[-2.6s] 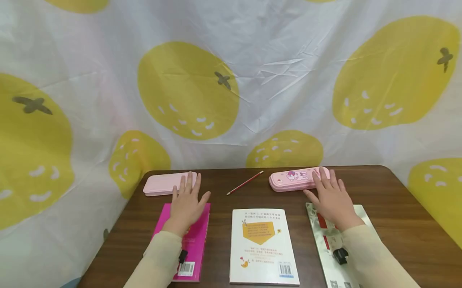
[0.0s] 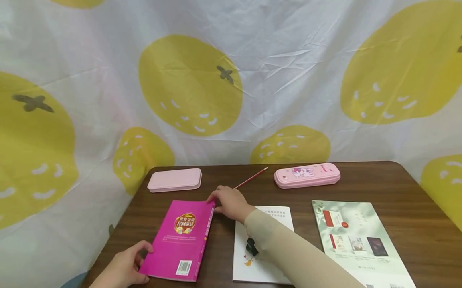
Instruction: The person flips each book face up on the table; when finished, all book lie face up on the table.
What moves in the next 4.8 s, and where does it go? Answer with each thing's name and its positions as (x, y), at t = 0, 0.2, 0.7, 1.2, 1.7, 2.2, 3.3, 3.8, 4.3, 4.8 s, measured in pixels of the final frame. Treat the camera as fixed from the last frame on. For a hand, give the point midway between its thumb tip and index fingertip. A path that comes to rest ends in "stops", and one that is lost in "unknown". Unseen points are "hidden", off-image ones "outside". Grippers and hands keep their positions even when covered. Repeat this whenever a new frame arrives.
magenta fairy tale book: (183, 238) (182, 236) (180, 223) (173, 209) (177, 205) (183, 223) (187, 231) stops
left hand: (158, 258) (159, 258) (153, 247) (143, 226) (139, 216) (150, 229) (160, 230) (166, 209) (169, 208) (164, 215)
right hand: (213, 203) (214, 202) (216, 197) (216, 186) (216, 180) (217, 197) (220, 219) (219, 241) (220, 246) (223, 236)

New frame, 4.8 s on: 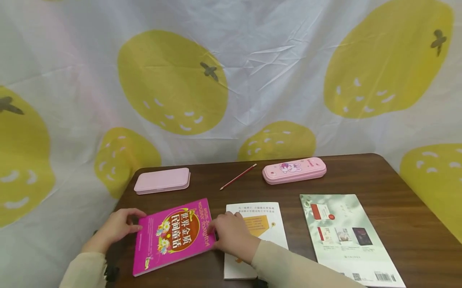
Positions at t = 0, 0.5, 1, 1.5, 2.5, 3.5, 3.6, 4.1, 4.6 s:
left hand: (152, 217) (149, 229) (143, 244) (144, 256) (184, 223) (231, 249) (232, 251) (235, 259) (234, 260)
right hand: (213, 235) (212, 223) (211, 209) (207, 201) (245, 210) (276, 204) (276, 205) stops

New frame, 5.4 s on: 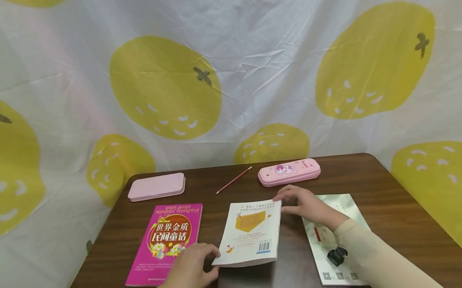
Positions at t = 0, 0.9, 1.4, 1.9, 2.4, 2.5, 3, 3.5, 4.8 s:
white picture book with orange bear: (250, 231) (246, 212) (246, 210) (250, 223) (252, 233) (253, 235) stops
left hand: (224, 257) (212, 232) (212, 226) (218, 234) (221, 246) (222, 248) (225, 255) (222, 242) (227, 214)
right hand: (276, 202) (283, 184) (282, 184) (281, 195) (279, 208) (279, 210) (279, 213) (281, 220) (285, 251)

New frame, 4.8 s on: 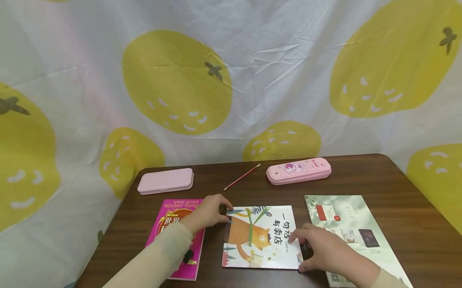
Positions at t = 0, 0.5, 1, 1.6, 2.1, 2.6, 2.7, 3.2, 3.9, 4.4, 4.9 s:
left hand: (234, 211) (229, 218) (222, 230) (225, 245) (231, 255) (234, 258) (235, 255) (259, 243) (307, 250) (323, 254) (325, 256)
right hand: (293, 251) (293, 236) (294, 223) (289, 211) (284, 204) (284, 203) (287, 203) (326, 200) (352, 201) (357, 201) (357, 201)

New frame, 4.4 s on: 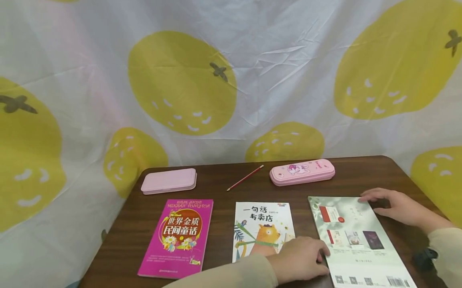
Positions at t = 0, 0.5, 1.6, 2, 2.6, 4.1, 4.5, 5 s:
white and pale green magazine: (354, 239) (354, 238) (354, 235) (353, 232) (346, 217) (345, 228) stops
left hand: (327, 255) (329, 258) (325, 268) (317, 260) (305, 241) (309, 242) (311, 248) (309, 248)
right hand: (361, 203) (361, 203) (361, 200) (363, 198) (368, 181) (358, 201) (354, 201) (358, 204)

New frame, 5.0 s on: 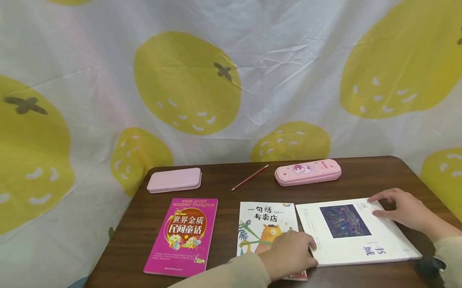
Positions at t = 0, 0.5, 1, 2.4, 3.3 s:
white and pale green magazine: (351, 230) (352, 230) (352, 230) (355, 228) (360, 237)
left hand: (314, 249) (303, 214) (303, 207) (307, 220) (326, 258)
right hand: (365, 205) (381, 222) (394, 240) (394, 221) (372, 204)

